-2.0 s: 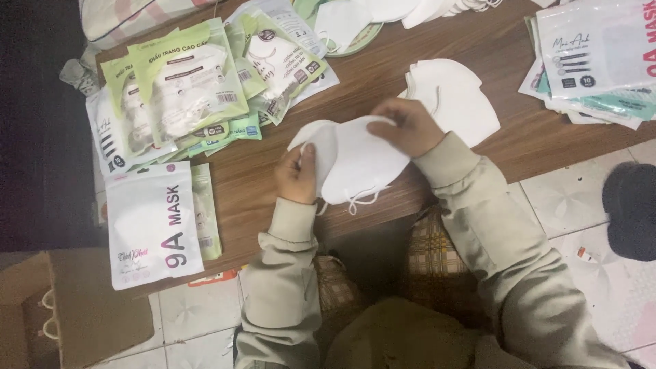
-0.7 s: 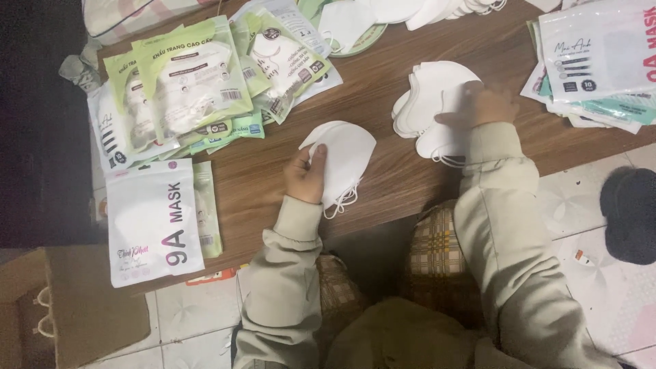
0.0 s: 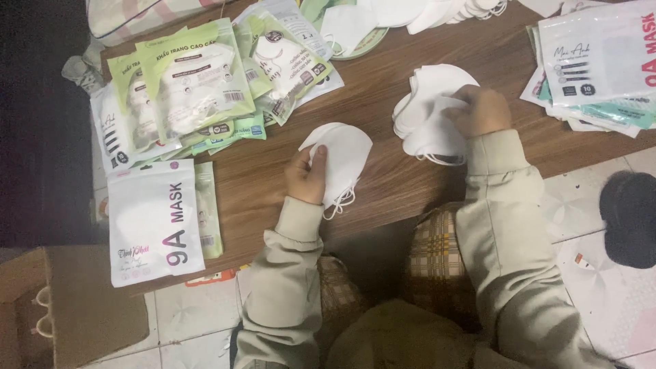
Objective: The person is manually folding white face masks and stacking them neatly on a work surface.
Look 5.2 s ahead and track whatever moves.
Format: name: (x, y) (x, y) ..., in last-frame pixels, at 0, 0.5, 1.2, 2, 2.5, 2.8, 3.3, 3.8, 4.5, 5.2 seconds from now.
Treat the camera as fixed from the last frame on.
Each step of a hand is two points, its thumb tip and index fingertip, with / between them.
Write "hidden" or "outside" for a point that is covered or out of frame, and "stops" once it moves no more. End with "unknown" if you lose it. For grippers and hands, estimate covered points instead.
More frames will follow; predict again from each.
stack of folded white face masks: (339, 160) (336, 155) (349, 165) (345, 161) (329, 155) (343, 167) (350, 174) (355, 172) (353, 164) (336, 168)
white face mask: (439, 129) (371, 168) hidden hidden hidden hidden hidden hidden hidden hidden
white face mask: hidden (461, 117) (461, 117) (440, 125) (387, 176) (367, 180) (367, 177) hidden hidden hidden
white face mask: hidden hidden hidden hidden (447, 90) (447, 90) (447, 90) (447, 90) (414, 107) (356, 149)
left hand: (320, 148)/(325, 144) (331, 155)/(332, 151) (334, 154)/(335, 150) (331, 152)/(333, 146) (319, 148)/(318, 144) (340, 156)/(343, 152) (345, 160)/(346, 154) (335, 160)/(328, 131) (341, 157)/(345, 148) (324, 145)/(327, 142)
right hand: (452, 113)/(454, 99) (370, 152)/(367, 144) (371, 127)/(374, 116) (467, 101)/(467, 90) (385, 142)/(384, 133) (363, 150)/(361, 144) (357, 144)/(356, 139) (446, 96)/(475, 71) (438, 94)/(447, 82) (378, 121)/(376, 116)

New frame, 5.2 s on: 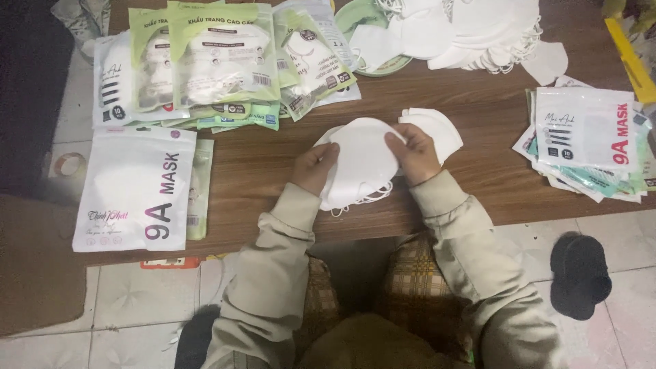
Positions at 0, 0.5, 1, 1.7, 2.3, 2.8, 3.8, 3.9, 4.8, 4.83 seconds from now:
stack of folded white face masks: (338, 171) (335, 178) (341, 179) (348, 173) (351, 169) (349, 168) (349, 168) (349, 167) (347, 176) (347, 177)
white face mask: (364, 157) (356, 164) (369, 144) (353, 165) hidden hidden hidden hidden hidden hidden
white face mask: (438, 131) (438, 131) (438, 131) (438, 131) (414, 146) (412, 145) (412, 145) (411, 145) (370, 165) (367, 166)
left hand: (334, 146)/(333, 145) (330, 154)/(331, 160) (327, 148)/(328, 149) (328, 147)/(337, 149) (333, 148)/(335, 145) (330, 146)/(329, 143) (329, 148)/(329, 143) (332, 146)/(323, 144) (329, 150)/(333, 147) (330, 150)/(334, 148)
right hand: (389, 135)/(387, 131) (386, 137)/(382, 134) (403, 129)/(398, 128) (374, 151)/(373, 154) (419, 141)/(446, 118) (418, 146)/(442, 117) (418, 144)/(444, 118) (418, 146)/(445, 119) (385, 146)/(387, 141) (383, 147)/(385, 143)

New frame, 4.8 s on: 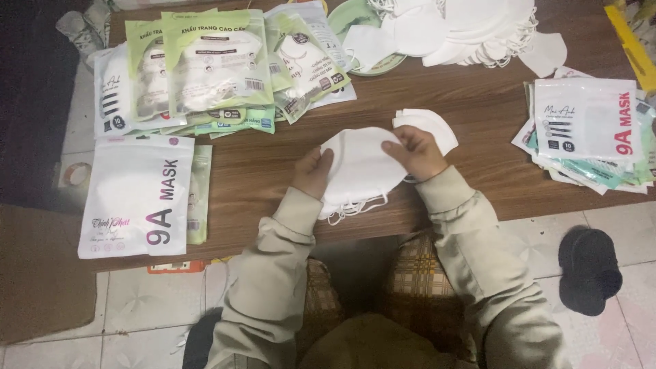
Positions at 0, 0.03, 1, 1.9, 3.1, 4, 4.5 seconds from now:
white face mask: (435, 129) (435, 129) (411, 143) (395, 131) hidden hidden hidden
white face mask: hidden hidden hidden hidden (408, 150) (386, 145) (352, 180)
left hand: (326, 150)/(330, 147) (327, 150)/(331, 148) (328, 151)/(335, 151) (321, 148)/(322, 149) (338, 160)/(323, 139) (334, 151)/(334, 146) (332, 163)/(332, 163)
right hand: (382, 144)/(383, 140) (380, 146)/(382, 141) (407, 144)/(431, 116) (412, 120)/(416, 114) (412, 151)/(441, 124) (403, 142)/(414, 129) (370, 159)/(375, 150)

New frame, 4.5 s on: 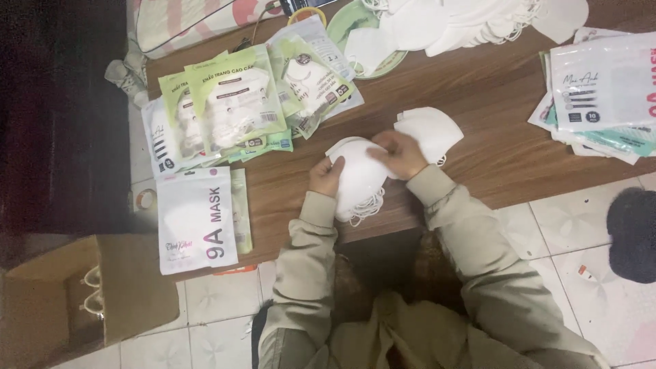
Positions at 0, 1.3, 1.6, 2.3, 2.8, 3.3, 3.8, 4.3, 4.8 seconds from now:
white face mask: (433, 131) (389, 147) (366, 170) hidden hidden hidden hidden hidden hidden
white face mask: hidden hidden (432, 127) (432, 127) (413, 142) (411, 143) (410, 143) (411, 132) (405, 144)
left hand: (339, 158)/(341, 156) (334, 148)/(327, 148) (336, 156)/(338, 153) (338, 156)/(340, 152) (339, 155)/(341, 153) (339, 157)/(343, 155) (340, 157)/(341, 155) (337, 157)/(339, 155) (330, 158)/(331, 156)
right hand: (369, 152)/(375, 141) (396, 139)/(406, 109) (368, 164)/(371, 132) (381, 141)/(387, 123) (414, 139)/(439, 108) (414, 141)/(436, 114) (416, 138)/(433, 121) (428, 115)/(430, 104) (432, 115)/(436, 112)

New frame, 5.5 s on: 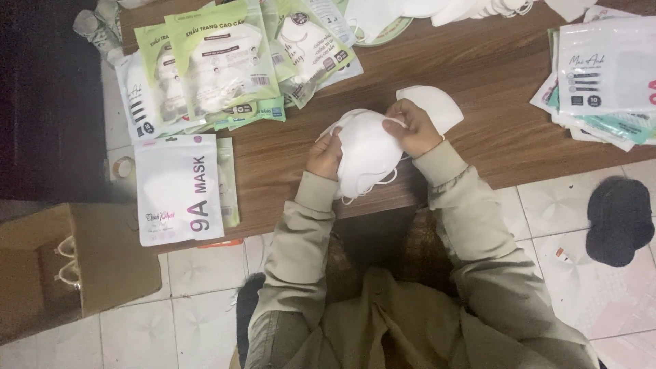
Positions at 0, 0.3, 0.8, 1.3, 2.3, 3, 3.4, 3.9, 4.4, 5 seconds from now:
stack of folded white face masks: (354, 156) (354, 155) (355, 154) (361, 149) (358, 149) (364, 145) (343, 145) (345, 140) (340, 141) (349, 153)
white face mask: (436, 106) (436, 106) (436, 106) (436, 106) (414, 108) (386, 133) hidden hidden hidden hidden
white face mask: hidden hidden hidden hidden hidden (443, 102) (416, 102) (412, 107) (424, 88) (364, 129)
left hand: (332, 135)/(340, 132) (334, 134)/(340, 131) (330, 132)/(337, 127) (341, 137)/(332, 119) (341, 142)/(352, 133) (350, 121)/(344, 121) (322, 125)/(325, 132) (319, 119)/(320, 133) (316, 125)/(314, 125) (327, 127)/(329, 125)
right hand: (386, 115)/(390, 112) (386, 118)/(389, 111) (391, 110)/(396, 104) (406, 102)/(408, 101) (433, 95)/(440, 88) (383, 121)/(386, 112) (425, 95)/(432, 87) (424, 104)/(435, 85) (440, 82)/(447, 76) (379, 112)/(381, 109)

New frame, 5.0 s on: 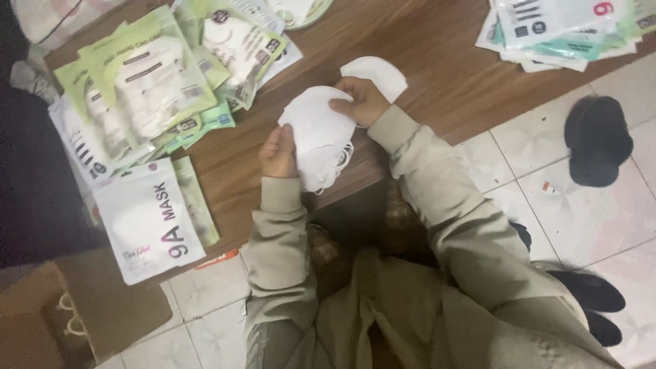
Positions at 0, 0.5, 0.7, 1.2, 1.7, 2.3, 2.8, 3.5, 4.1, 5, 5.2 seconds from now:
stack of folded white face masks: (315, 149) (319, 143) (319, 142) (314, 133) (313, 133) (318, 137) (316, 132) (316, 135) (315, 142) (310, 171) (319, 147)
white face mask: (378, 76) (378, 76) (378, 76) (367, 87) (368, 66) (318, 122) hidden hidden hidden hidden hidden
white face mask: hidden hidden hidden hidden hidden (377, 72) (377, 72) (365, 82) (322, 128) (273, 116) (282, 117)
left hand: (285, 129)/(287, 125) (292, 130)/(295, 124) (289, 129)/(292, 124) (284, 131)/(285, 122) (284, 129)/(286, 123) (285, 127)/(289, 122) (288, 129)/(289, 123) (287, 131)/(291, 125) (286, 128)/(289, 122) (269, 120)/(272, 115) (274, 123)/(277, 122)
right hand: (331, 102)/(333, 98) (326, 104)/(331, 102) (329, 99)/(331, 97) (388, 87)/(396, 62) (387, 57)/(391, 46) (331, 98)/(337, 94) (343, 86)/(344, 80) (385, 75)/(390, 67) (330, 111)/(339, 100) (302, 151)/(299, 142) (300, 184)/(298, 170)

